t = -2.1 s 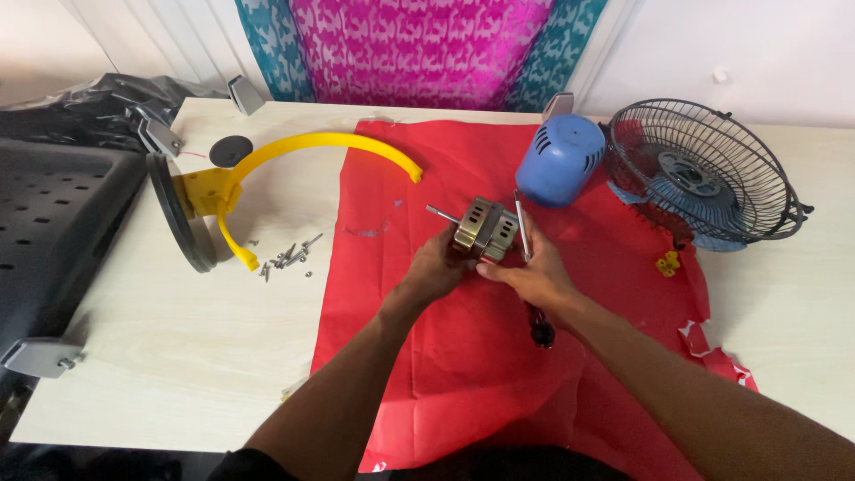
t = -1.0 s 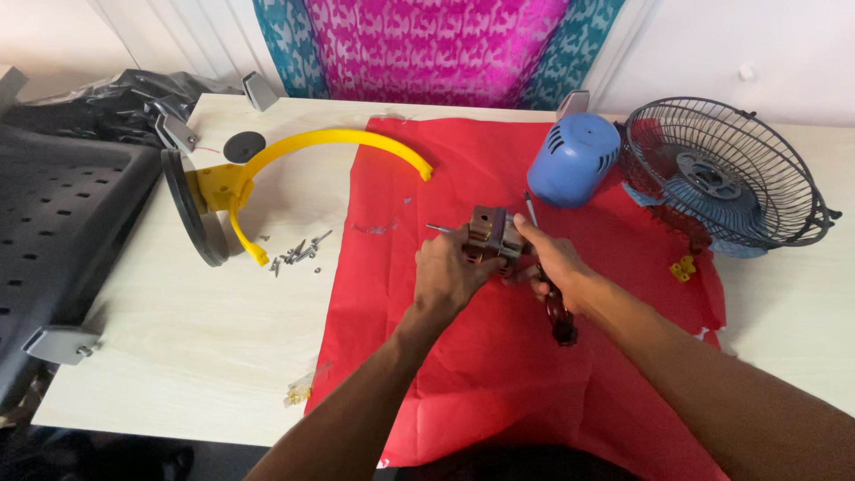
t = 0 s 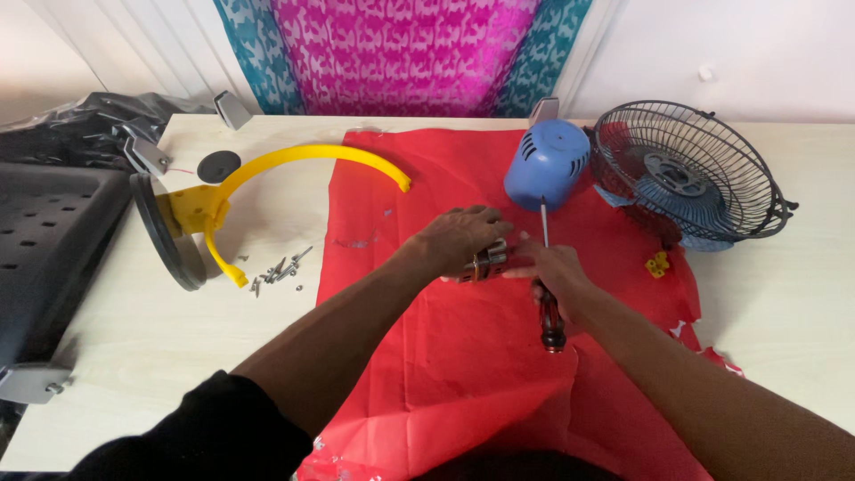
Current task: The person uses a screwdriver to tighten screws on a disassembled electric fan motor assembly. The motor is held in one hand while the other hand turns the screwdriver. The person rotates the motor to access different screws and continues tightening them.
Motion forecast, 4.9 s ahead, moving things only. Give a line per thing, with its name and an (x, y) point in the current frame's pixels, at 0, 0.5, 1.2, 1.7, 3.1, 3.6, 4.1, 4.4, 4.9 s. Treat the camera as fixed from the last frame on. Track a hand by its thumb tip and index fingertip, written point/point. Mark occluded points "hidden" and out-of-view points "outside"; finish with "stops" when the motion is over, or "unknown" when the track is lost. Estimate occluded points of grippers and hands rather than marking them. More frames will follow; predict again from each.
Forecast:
metal fan motor: (484, 261) (467, 245) (455, 245) (457, 245) (468, 252) (461, 256) (460, 268) (460, 262) (457, 247)
screwdriver with dark red handle: (548, 285) (552, 293) (530, 286) (531, 275) (537, 271) (540, 273) (534, 277) (535, 266) (527, 268)
left hand: (479, 268)/(512, 229) (465, 273)/(455, 235) (479, 256)/(415, 232) (488, 258)/(419, 238) (498, 278)/(439, 245) (487, 287)/(436, 250) (459, 256)/(439, 244) (453, 278)/(442, 231) (451, 276)/(444, 225)
right hand: (524, 235)/(513, 255) (524, 250)/(515, 264) (489, 260)/(483, 263) (491, 271)/(486, 270) (499, 267)/(492, 259) (500, 258)/(500, 269) (482, 259)/(491, 279) (485, 271)/(485, 263) (483, 279)/(491, 247)

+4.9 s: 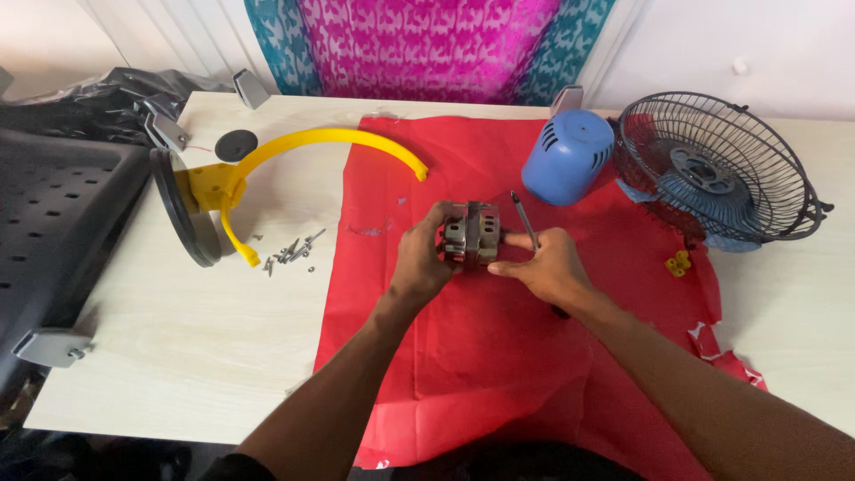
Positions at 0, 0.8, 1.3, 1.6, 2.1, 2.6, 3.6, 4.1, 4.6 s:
screwdriver with dark red handle: (542, 259) (555, 269) (567, 269) (558, 264) (557, 277) (563, 266) (556, 271) (548, 290) (545, 278)
left hand: (464, 264)/(459, 212) (454, 250)/(437, 235) (452, 248)/(450, 241) (453, 248)/(451, 242) (451, 244)/(454, 242) (450, 243)/(452, 241) (450, 240)/(445, 234) (448, 239)/(442, 213) (448, 234)/(439, 214)
right hand: (496, 269)/(506, 236) (513, 247)/(530, 277) (522, 258)/(511, 260) (512, 253)/(503, 256) (501, 253)/(507, 274) (500, 255)/(501, 264) (490, 258)/(502, 272) (481, 252)/(484, 269) (480, 258)/(488, 261)

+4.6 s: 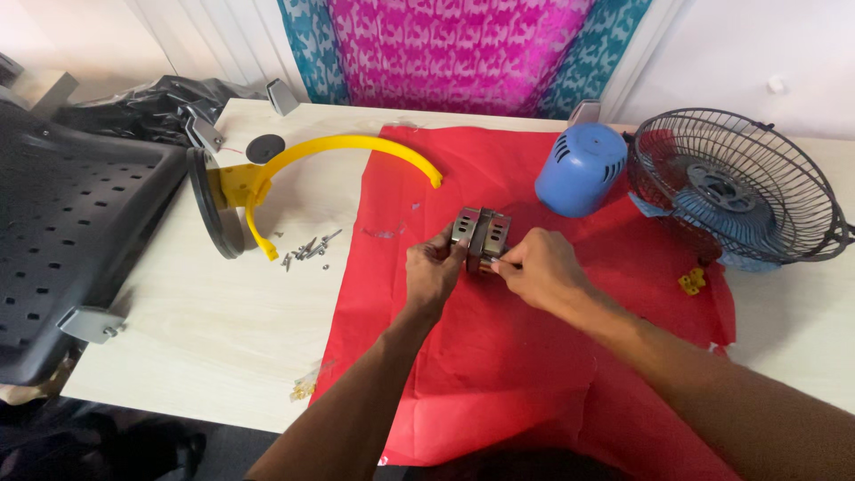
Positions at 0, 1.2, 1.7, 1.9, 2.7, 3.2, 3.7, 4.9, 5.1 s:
screwdriver with dark red handle: (558, 287) (567, 300) (566, 301) (566, 301) (587, 280) (562, 303) (562, 299) (565, 312) (566, 312)
left hand: (465, 240)/(457, 220) (465, 244)/(463, 222) (464, 243)/(460, 221) (465, 242)/(460, 221) (465, 237)/(454, 221) (460, 239)/(461, 221) (465, 240)/(461, 220) (467, 252)/(464, 238) (467, 250)/(465, 236)

